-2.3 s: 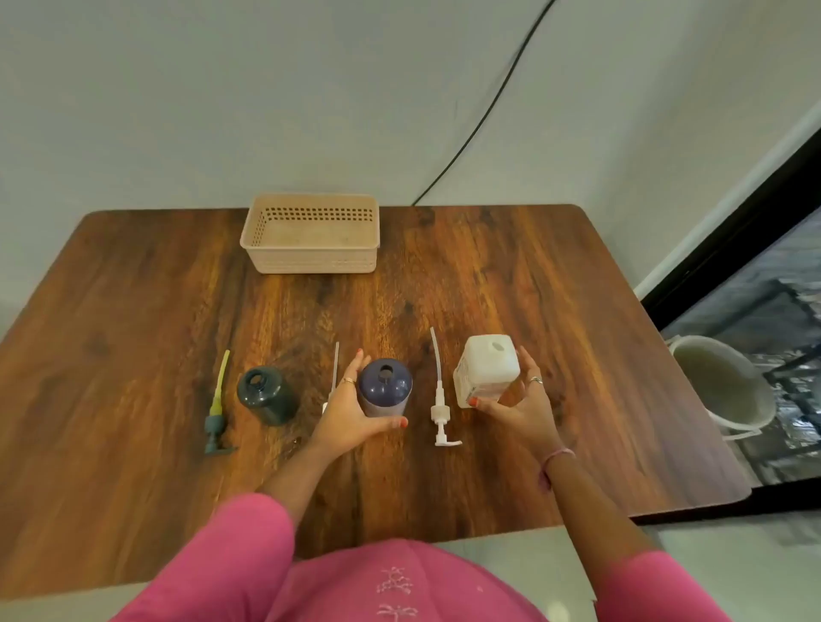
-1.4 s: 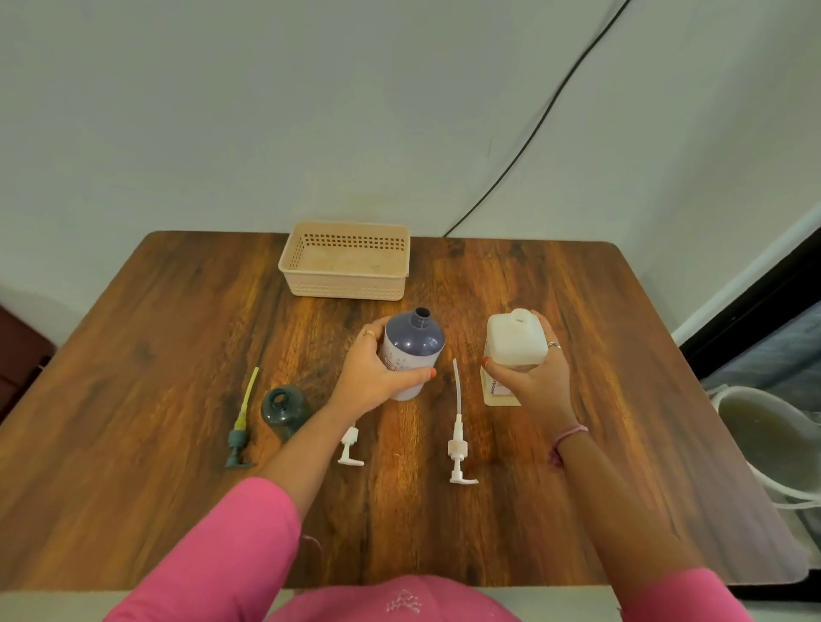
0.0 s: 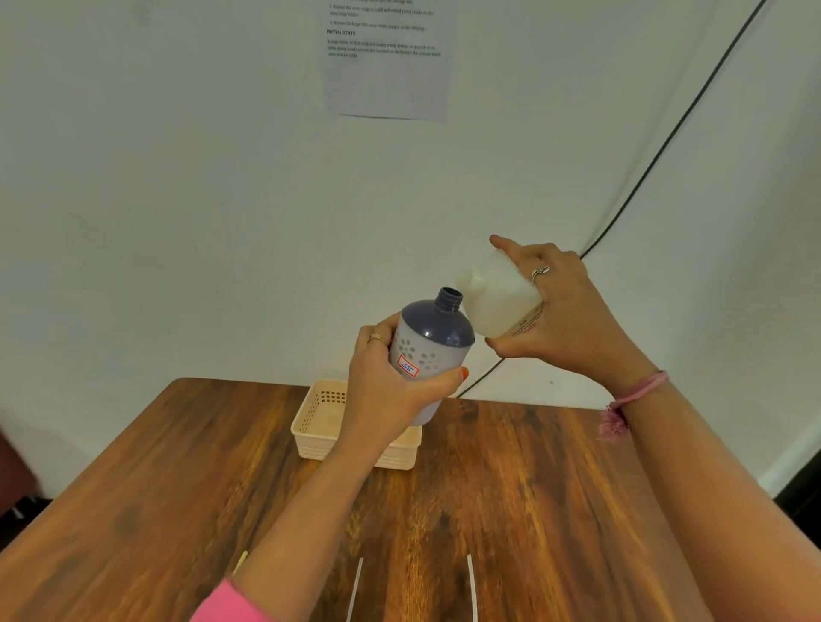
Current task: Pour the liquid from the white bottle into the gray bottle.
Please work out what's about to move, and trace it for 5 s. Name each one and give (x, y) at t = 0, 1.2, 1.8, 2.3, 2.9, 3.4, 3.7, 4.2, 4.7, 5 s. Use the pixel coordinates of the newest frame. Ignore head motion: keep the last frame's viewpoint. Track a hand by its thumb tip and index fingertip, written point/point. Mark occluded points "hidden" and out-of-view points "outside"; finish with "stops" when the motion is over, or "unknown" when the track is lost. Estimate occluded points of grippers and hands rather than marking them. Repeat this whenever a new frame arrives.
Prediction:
right hand: (489, 343)/(497, 237) (493, 342)/(490, 234) (499, 339)/(492, 234) (498, 338)/(490, 232) (500, 335)/(490, 231) stops

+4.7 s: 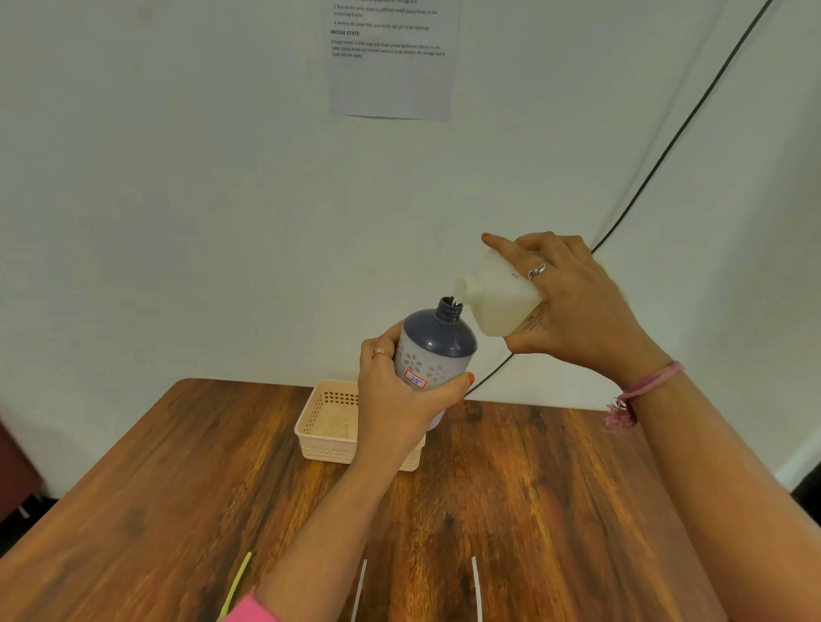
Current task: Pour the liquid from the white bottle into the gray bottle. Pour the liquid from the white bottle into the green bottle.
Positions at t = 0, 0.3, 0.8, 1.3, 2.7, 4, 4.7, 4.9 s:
white square bottle: (508, 292) (508, 293) (507, 295) (507, 297) (507, 324) (550, 594) (551, 613) (551, 612)
gray bottle with dark top: (434, 358) (433, 360) (434, 362) (434, 364) (433, 386) (418, 587) (414, 613) (414, 606)
left hand: (472, 379)/(422, 325) (470, 379)/(418, 323) (471, 381)/(417, 325) (471, 383)/(418, 328) (471, 409)/(423, 357) outside/(406, 560) outside/(376, 564) outside/(345, 539)
right hand: (512, 335)/(494, 237) (511, 336)/(493, 237) (513, 336)/(494, 239) (510, 338)/(492, 243) (505, 370)/(497, 271) (524, 617)/(560, 546) outside/(562, 570) outside/(561, 573)

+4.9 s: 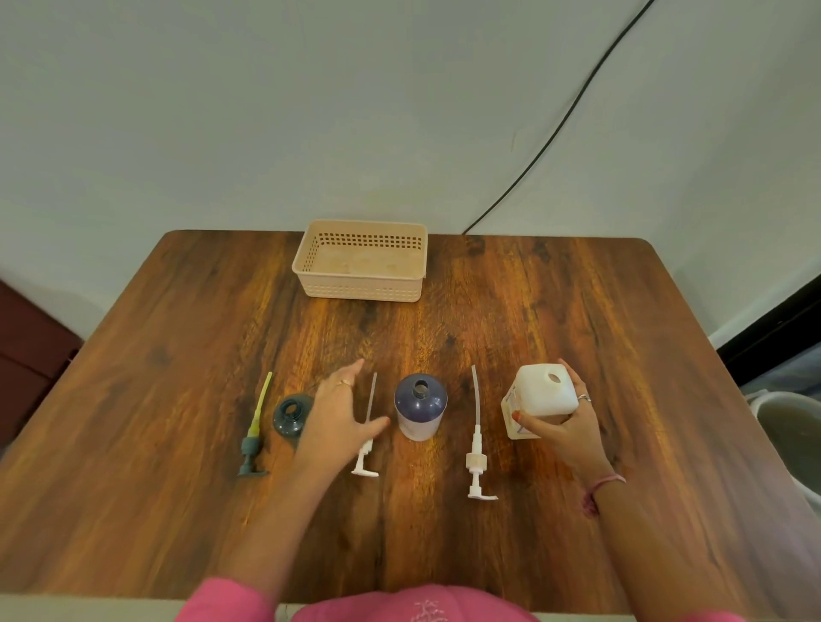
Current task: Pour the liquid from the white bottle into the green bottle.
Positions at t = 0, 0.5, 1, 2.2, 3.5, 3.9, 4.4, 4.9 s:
white square bottle: (541, 398) (541, 399) (539, 354) (514, 30) (516, 9) stops
green translucent bottle: (291, 418) (291, 418) (308, 351) (429, 109) stops
left hand: (386, 413)/(351, 351) (328, 434)/(288, 377) (341, 358)/(307, 314) (470, 121)/(411, 54) stops
right hand: (517, 418)/(553, 370) (516, 418)/(548, 378) (511, 364)/(550, 324) (503, 105)/outside (520, 81)/outside (520, 78)/outside (519, 77)/outside (523, 73)/outside

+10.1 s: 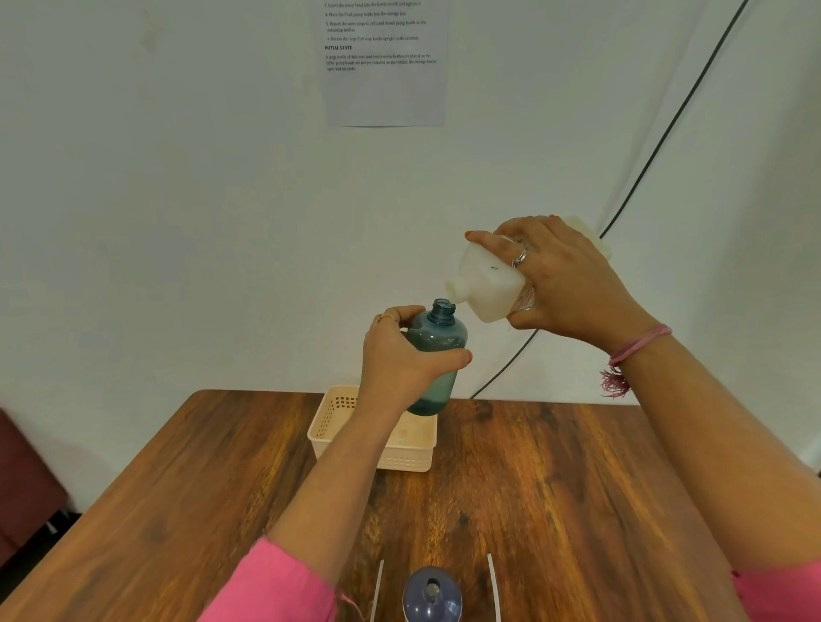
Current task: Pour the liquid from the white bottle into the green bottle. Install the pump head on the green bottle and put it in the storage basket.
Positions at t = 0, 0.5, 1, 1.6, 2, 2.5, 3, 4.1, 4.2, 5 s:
white square bottle: (498, 278) (495, 287) (477, 324) (457, 412) (454, 457) (490, 505) (547, 549) outside stops
green translucent bottle: (435, 355) (432, 359) (409, 381) (330, 476) (310, 543) (302, 572) (301, 582) stops
green pump head with yellow tube: hidden hidden hidden hidden outside outside outside outside outside (235, 621)
left hand: (468, 353)/(421, 306) (465, 357)/(418, 310) (443, 380)/(394, 334) (357, 486)/(322, 436) (333, 562)/(310, 512) (328, 593)/(301, 545) (348, 591)/(313, 510) (350, 599)/(336, 548) (310, 587)/(293, 545) outside
right hand: (508, 312)/(480, 230) (504, 322)/(482, 240) (467, 365)/(479, 278) (423, 438)/(462, 365) (424, 478)/(461, 415) (460, 520)/(496, 467) (511, 596)/(565, 550) outside/(647, 600) (563, 614)/(636, 580) (293, 585)/(275, 553)

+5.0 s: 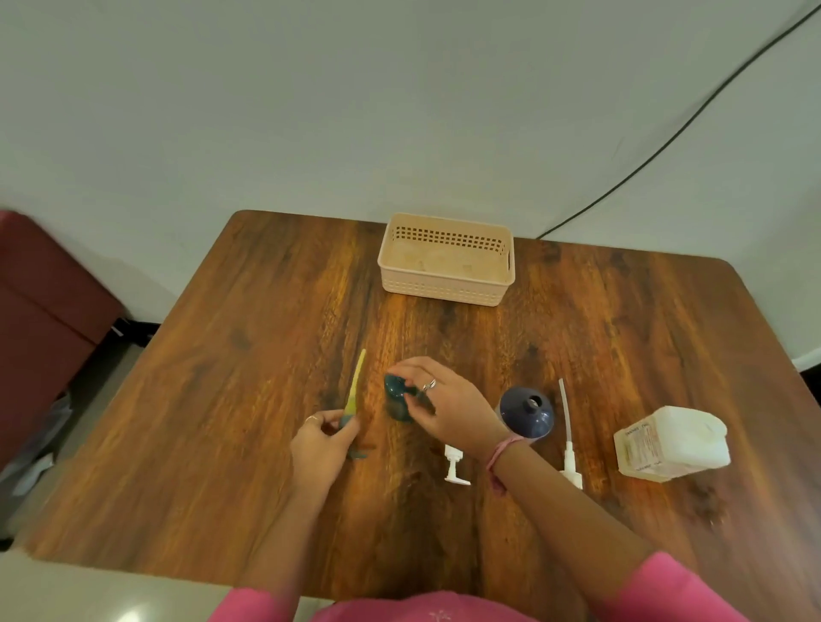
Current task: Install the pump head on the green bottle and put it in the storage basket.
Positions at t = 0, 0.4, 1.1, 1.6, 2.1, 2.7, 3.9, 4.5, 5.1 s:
green translucent bottle: (400, 396) (402, 394) (405, 392) (436, 338) (486, 249) (532, 200) (575, 169) (568, 174) (568, 178)
green pump head with yellow tube: (349, 414) (379, 393) (483, 318) (558, 216) (676, 66) (715, 4) (670, 58) (654, 70) (659, 77)
left hand: (354, 418)/(348, 417) (397, 402)/(385, 378) (416, 420)/(402, 378) (451, 372)/(425, 324) (516, 284)/(473, 234) (567, 241)/(523, 181) (619, 205)/(561, 147) (613, 212)/(556, 156) (614, 215)/(552, 163)
right hand: (409, 392)/(390, 365) (383, 410)/(367, 373) (468, 324)/(478, 306) (540, 227)/(541, 209) (653, 79)/(647, 56) (673, 42)/outside (630, 97)/(621, 65) (643, 82)/(615, 71) (650, 88)/(612, 79)

